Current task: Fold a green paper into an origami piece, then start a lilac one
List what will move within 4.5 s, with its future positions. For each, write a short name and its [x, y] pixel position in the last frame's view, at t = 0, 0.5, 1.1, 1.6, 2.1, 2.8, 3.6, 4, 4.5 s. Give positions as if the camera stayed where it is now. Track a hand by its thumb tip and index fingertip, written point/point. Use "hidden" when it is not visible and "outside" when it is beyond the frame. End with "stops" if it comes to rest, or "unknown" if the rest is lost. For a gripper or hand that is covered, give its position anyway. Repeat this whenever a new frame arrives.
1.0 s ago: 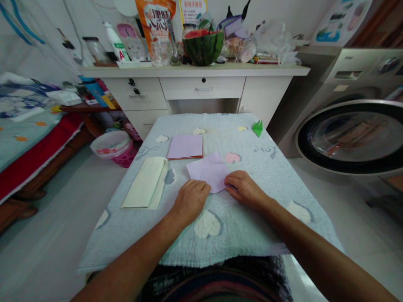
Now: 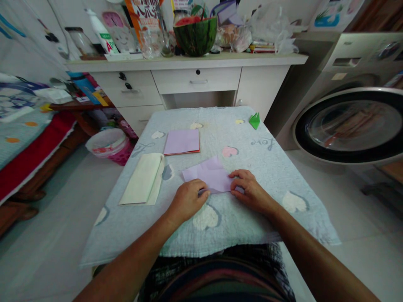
left hand: [208, 192]/[209, 193] [207, 188]/[207, 189] [203, 186]/[199, 187] [201, 184]/[197, 187] [199, 183]/[196, 187] [197, 184]/[195, 187] [197, 184]/[194, 185] [197, 184]/[194, 184] [200, 183]/[203, 182]

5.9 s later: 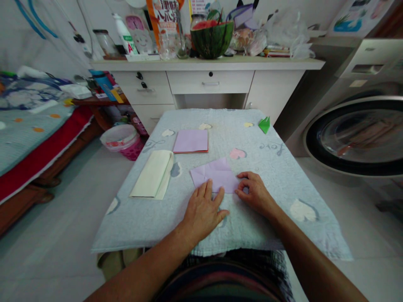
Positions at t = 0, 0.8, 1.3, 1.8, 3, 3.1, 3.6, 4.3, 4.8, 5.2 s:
right hand: [237, 191]/[239, 193] [239, 191]/[238, 185] [239, 193]/[240, 180] [240, 193]/[240, 191] [242, 189]/[240, 192] [242, 189]/[240, 192] [242, 189]/[241, 191] [238, 189]/[241, 191] [236, 190]/[241, 187] [242, 189]/[242, 188]

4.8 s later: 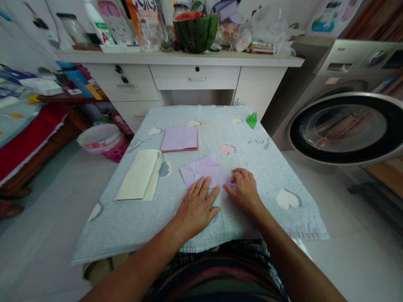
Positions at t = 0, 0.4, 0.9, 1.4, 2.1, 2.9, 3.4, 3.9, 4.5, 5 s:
left hand: [218, 208]/[219, 187] [218, 208]/[219, 188] [218, 208]/[219, 188] [219, 208]/[220, 188] [204, 208]/[203, 188] [207, 202]/[208, 190] [208, 203]/[209, 191] [201, 187]/[198, 170] [195, 190]/[204, 191] [201, 189]/[202, 191]
right hand: [226, 185]/[231, 182] [232, 183]/[232, 182] [239, 186]/[233, 181] [231, 181]/[231, 178] [223, 183]/[228, 173] [223, 183]/[229, 174] [228, 183]/[233, 168] [235, 178]/[233, 164] [227, 162]/[222, 153] [228, 159]/[227, 149]

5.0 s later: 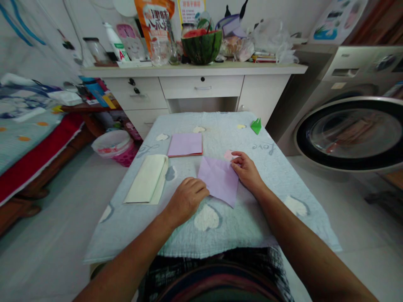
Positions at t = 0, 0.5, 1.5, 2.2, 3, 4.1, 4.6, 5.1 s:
creased lilac paper sheet: [219, 180] [222, 168] [211, 158] [215, 170] stops
left hand: [206, 194]/[207, 196] [220, 201]/[223, 186] [199, 181]/[204, 178] [198, 186]/[199, 183] [201, 191]/[200, 185] [199, 186]/[199, 186] [201, 189]/[203, 182] [199, 189]/[200, 185]
right hand: [232, 165]/[231, 155] [238, 160]/[236, 160] [228, 174]/[221, 166] [231, 189]/[222, 189] [222, 184]/[216, 186] [222, 177]/[223, 175] stops

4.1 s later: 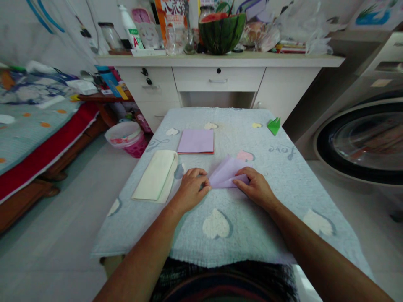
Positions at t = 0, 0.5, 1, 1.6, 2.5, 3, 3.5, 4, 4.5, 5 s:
right hand: [235, 180]/[235, 178] [233, 180]/[234, 176] [233, 180]/[234, 177] [242, 186]/[242, 187] [237, 181]/[240, 183] [240, 180]/[243, 184] stops

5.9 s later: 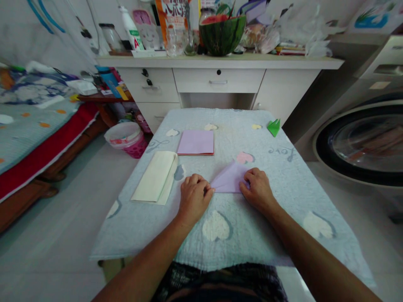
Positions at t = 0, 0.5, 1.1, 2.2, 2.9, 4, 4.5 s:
right hand: [242, 182]/[245, 185] [243, 180]/[246, 185] [244, 181]/[247, 181] [244, 181]/[244, 178] [226, 185]/[235, 182] [221, 187]/[235, 181] [224, 187]/[234, 181]

